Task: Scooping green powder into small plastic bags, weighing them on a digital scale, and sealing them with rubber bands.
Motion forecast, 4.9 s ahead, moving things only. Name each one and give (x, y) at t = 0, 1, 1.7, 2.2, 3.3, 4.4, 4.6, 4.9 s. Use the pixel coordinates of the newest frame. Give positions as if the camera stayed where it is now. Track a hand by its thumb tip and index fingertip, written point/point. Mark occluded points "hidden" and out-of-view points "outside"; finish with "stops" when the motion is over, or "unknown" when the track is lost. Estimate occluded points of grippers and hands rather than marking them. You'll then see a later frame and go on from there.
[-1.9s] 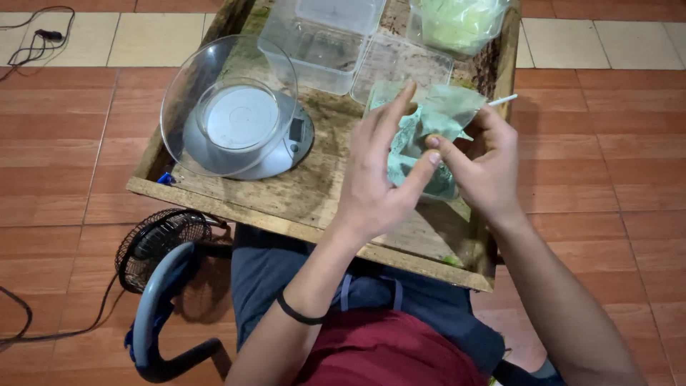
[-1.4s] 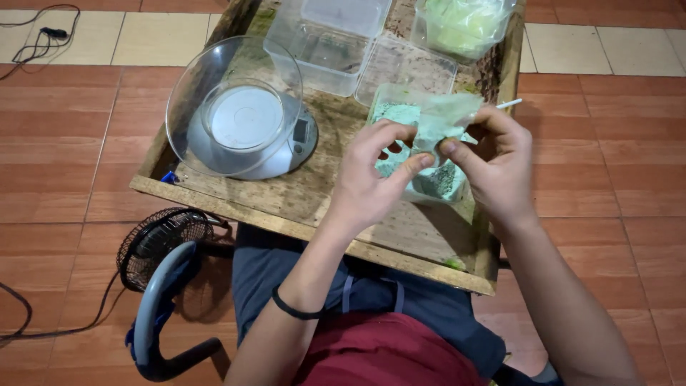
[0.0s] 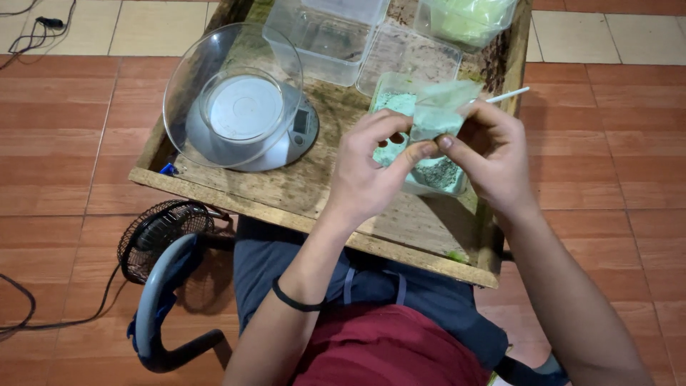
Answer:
small plastic bag filled with green powder: (439, 113) (453, 119) (456, 108) (446, 115) (432, 134) outside outside outside
left hand: (434, 145)/(423, 132) (392, 128)/(395, 108) (402, 136)/(403, 121) (427, 149)/(417, 129) (421, 125)/(417, 123) unknown
right hand: (436, 137)/(446, 127) (463, 112)/(463, 102) (447, 123)/(480, 88) (441, 127)/(456, 107) (453, 120)/(447, 120) (473, 97)/(481, 94) (471, 101)/(475, 101) (465, 104)/(473, 118)

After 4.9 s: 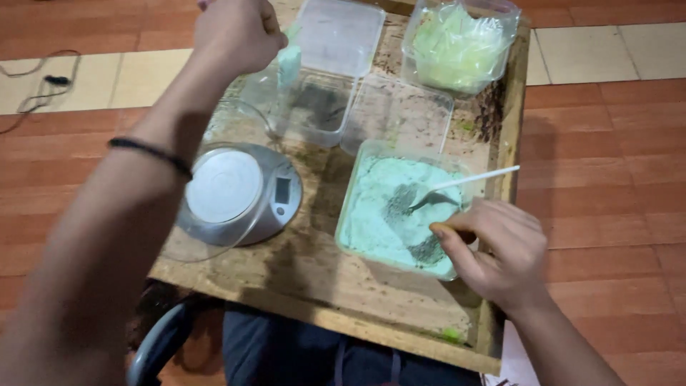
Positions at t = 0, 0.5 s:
small plastic bag filled with green powder: (287, 62) (424, 212)
left hand: (284, 39)/(273, 41) (388, 201)/(382, 205)
right hand: (431, 224)/(444, 233) (437, 233)/(448, 177)

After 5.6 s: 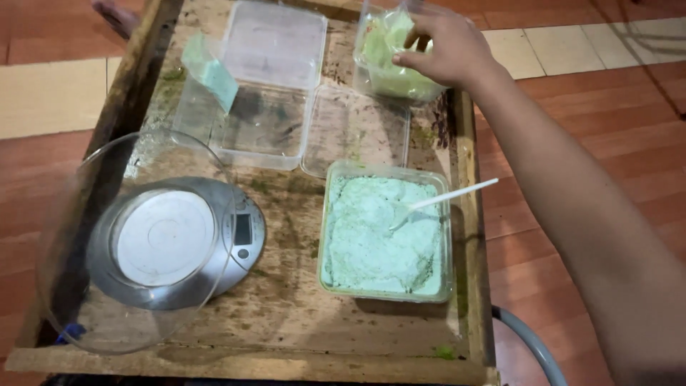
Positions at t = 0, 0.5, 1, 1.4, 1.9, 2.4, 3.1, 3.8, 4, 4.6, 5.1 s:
small clear yellowish plastic bag: hidden (405, 26) (411, 192) (425, 319) (440, 301) (444, 320) (386, 296) (409, 280) (401, 281) (415, 268) (380, 273)
right hand: (397, 61)/(413, 47) (422, 23)/(430, 10) (442, 220)/(458, 178) (437, 290)/(411, 250) (428, 283)/(437, 283) (421, 318)/(424, 277) (458, 323)/(450, 261) (447, 275)/(451, 269) (449, 272)/(453, 268) (427, 283)/(433, 275) (507, 229)/(497, 242)

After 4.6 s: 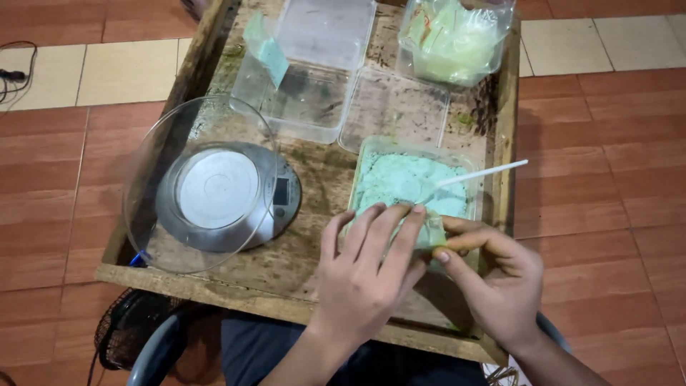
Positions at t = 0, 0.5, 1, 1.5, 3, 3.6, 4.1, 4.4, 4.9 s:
small clear yellowish plastic bag: (427, 233) (394, 232) (354, 233) (361, 228) (401, 214) (400, 225) (413, 228) (386, 209) (394, 223)
white plastic spoon: (465, 177) (465, 177) (465, 204) (505, 187) (528, 191) (510, 190) (532, 225) (518, 186) (483, 197)
left hand: (424, 244)/(418, 212) (414, 240)/(387, 204) (383, 251)/(353, 200) (384, 251)/(355, 197) (427, 231)/(403, 186) (425, 238)/(402, 196) (439, 243)/(412, 198) (417, 224)/(384, 181) (420, 234)/(391, 194)
right hand: (438, 251)/(445, 244) (521, 206)/(511, 218) (461, 201)/(457, 198) (505, 181)/(496, 179) (545, 183)/(523, 184) (535, 177)/(515, 180) (553, 222)/(531, 214) (539, 178)/(516, 180) (493, 187)/(473, 190)

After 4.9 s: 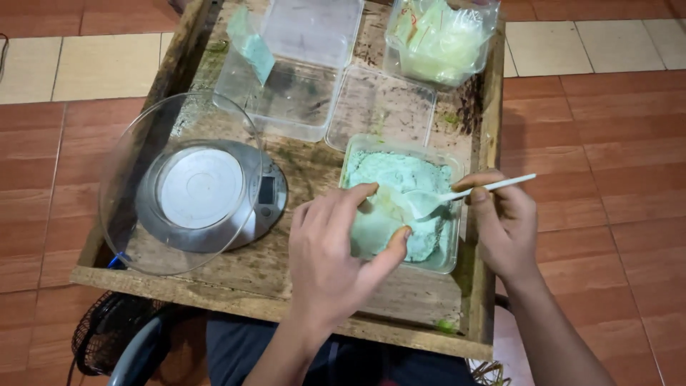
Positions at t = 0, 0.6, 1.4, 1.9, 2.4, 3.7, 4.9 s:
small clear yellowish plastic bag: (378, 220) (397, 226) (368, 213) (367, 215) (387, 216) (392, 221) (390, 222)
white plastic spoon: (467, 193) (489, 213) (469, 187) (458, 183) (501, 195) (514, 182) (488, 193)
left hand: (405, 230)/(376, 191) (418, 238)/(391, 197) (394, 223)/(359, 181) (395, 223)/(361, 185) (415, 229)/(385, 187) (416, 235)/(390, 193) (415, 237)/(388, 196)
right hand: (477, 184)/(458, 187) (506, 209)/(487, 207) (483, 180)/(466, 179) (470, 179)/(456, 174) (524, 192)/(502, 189) (547, 174)/(522, 173) (509, 178)/(482, 185)

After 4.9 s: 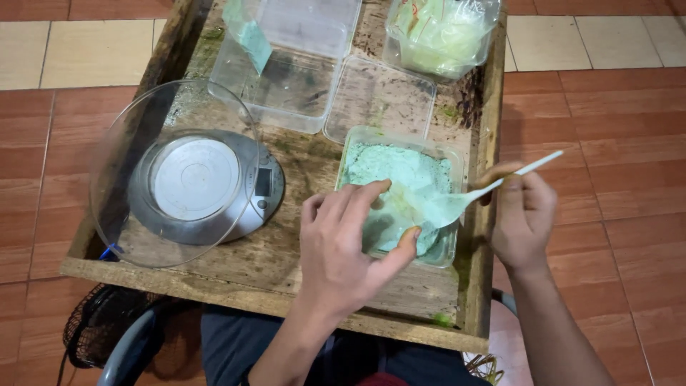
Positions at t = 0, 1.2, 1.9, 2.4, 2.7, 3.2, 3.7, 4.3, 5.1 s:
small clear yellowish plastic bag: (390, 216) (384, 211) (397, 218) (386, 212) (375, 211) (392, 212) (389, 213) (374, 207) (400, 219)
white plastic spoon: (489, 188) (474, 185) (503, 188) (505, 178) (463, 188) (507, 178) (536, 184) (483, 180) (501, 209)
left hand: (415, 231)/(389, 189) (409, 222)/(381, 182) (419, 230)/(394, 188) (411, 222)/(387, 185) (399, 214)/(375, 182) (416, 225)/(389, 187) (414, 226)/(389, 185) (398, 212)/(365, 172) (424, 225)/(399, 186)
right hand: (510, 173)/(483, 179) (488, 177)/(461, 181) (533, 183)/(506, 181) (531, 170)/(499, 170) (474, 181)/(451, 182) (543, 174)/(515, 169) (575, 186)/(546, 175) (501, 170)/(472, 171) (518, 206)/(494, 201)

